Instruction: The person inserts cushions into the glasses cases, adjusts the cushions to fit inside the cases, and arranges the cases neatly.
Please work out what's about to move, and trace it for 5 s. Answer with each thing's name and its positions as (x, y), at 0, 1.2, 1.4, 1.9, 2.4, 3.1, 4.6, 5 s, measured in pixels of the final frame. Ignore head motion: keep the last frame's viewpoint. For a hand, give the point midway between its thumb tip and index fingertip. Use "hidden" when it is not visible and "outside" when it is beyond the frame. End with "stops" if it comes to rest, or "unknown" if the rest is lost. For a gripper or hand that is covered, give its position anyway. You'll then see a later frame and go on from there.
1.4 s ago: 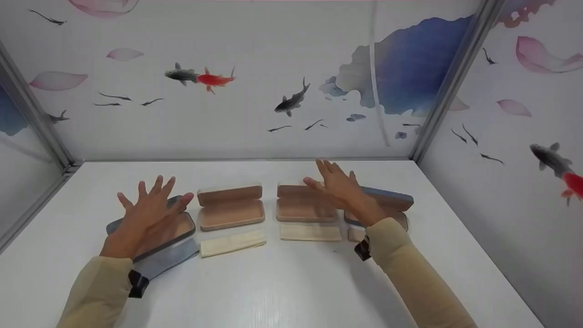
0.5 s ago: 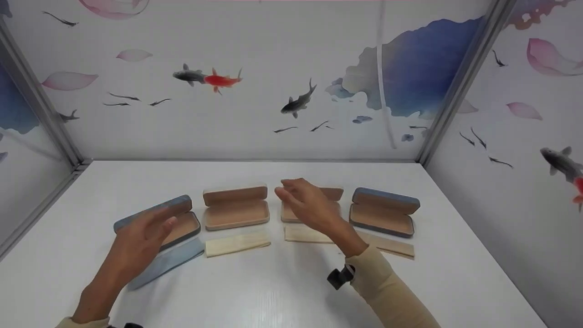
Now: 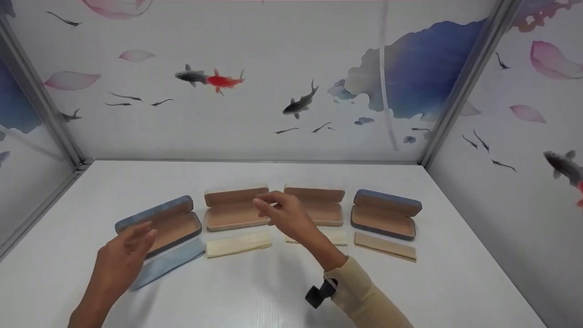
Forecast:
light blue folded cloth: (169, 261) (169, 261) (169, 261) (166, 264) (167, 263) (161, 261) (161, 231) (161, 227)
left hand: (160, 226) (127, 268) (130, 270) (138, 271) (139, 275) (134, 269) (134, 236) (134, 235)
right hand: (259, 203) (201, 235) (201, 237) (203, 242) (203, 244) (201, 244) (201, 217) (199, 213)

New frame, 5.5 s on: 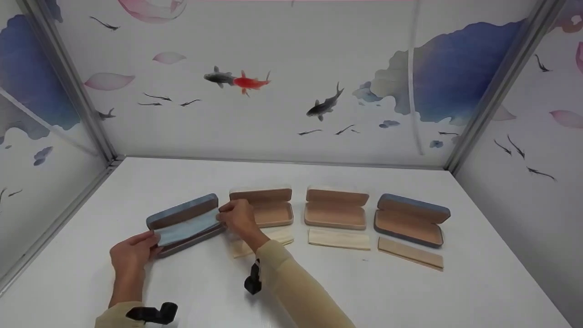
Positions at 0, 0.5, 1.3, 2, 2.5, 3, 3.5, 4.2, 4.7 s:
left hand: (165, 236) (164, 237) (165, 239) (138, 227) (150, 223) (153, 225) (155, 225) (161, 227) (164, 231)
right hand: (223, 215) (223, 215) (224, 217) (230, 204) (221, 202) (217, 199) (219, 200) (220, 209) (223, 214)

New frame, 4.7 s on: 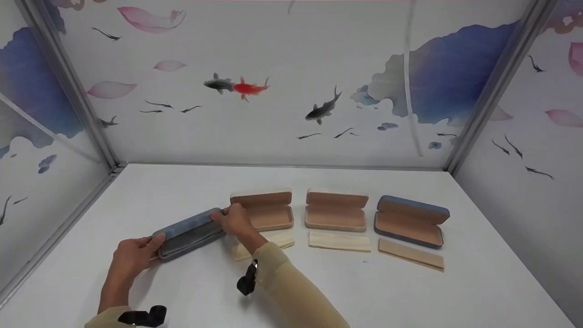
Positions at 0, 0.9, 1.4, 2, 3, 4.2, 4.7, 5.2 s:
left hand: (166, 236) (167, 241) (168, 243) (163, 233) (204, 221) (241, 240) stops
right hand: (224, 218) (226, 224) (222, 227) (227, 216) (270, 203) (293, 227) (293, 233) (293, 237)

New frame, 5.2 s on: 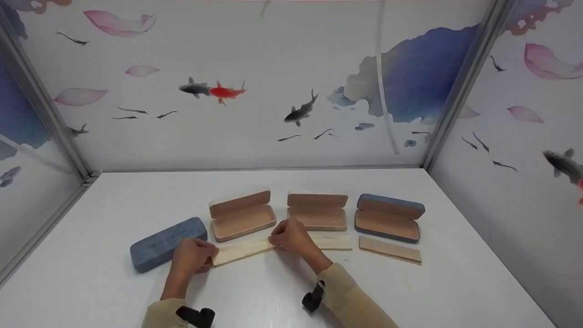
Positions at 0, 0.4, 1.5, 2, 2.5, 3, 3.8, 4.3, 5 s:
pale yellow folded cloth: (244, 250) (242, 244) (241, 226) (245, 223) (244, 218) (245, 218) stops
left hand: (222, 250) (221, 245) (219, 229) (223, 222) (222, 217) (224, 217) (222, 224) (220, 227) (221, 208)
right hand: (275, 239) (274, 233) (275, 216) (276, 211) (274, 206) (273, 206) (274, 208) (275, 208) (271, 197)

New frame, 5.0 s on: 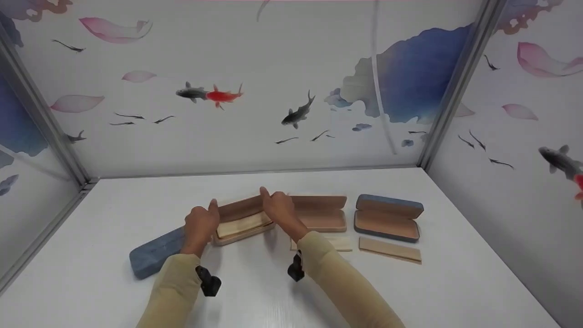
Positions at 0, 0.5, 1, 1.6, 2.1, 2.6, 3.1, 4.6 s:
left hand: (220, 212) (223, 208) (221, 209) (220, 208) (220, 212) (224, 217) (226, 225) (223, 223)
right hand: (270, 199) (272, 196) (270, 197) (268, 193) (268, 199) (271, 202) (272, 206) (268, 212)

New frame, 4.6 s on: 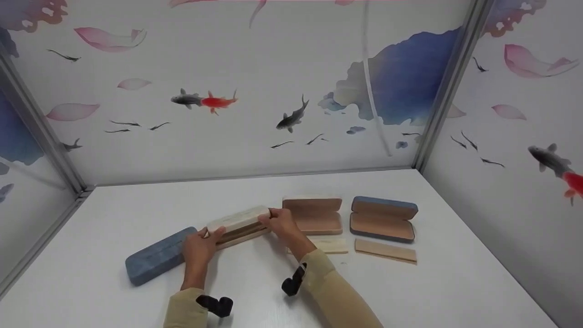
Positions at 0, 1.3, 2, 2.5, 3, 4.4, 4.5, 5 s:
left hand: (220, 227) (223, 233) (224, 235) (224, 234) (219, 222) (289, 215) (292, 217) (292, 229)
right hand: (264, 216) (268, 217) (268, 219) (270, 218) (271, 213) (335, 213) (338, 216) (345, 227)

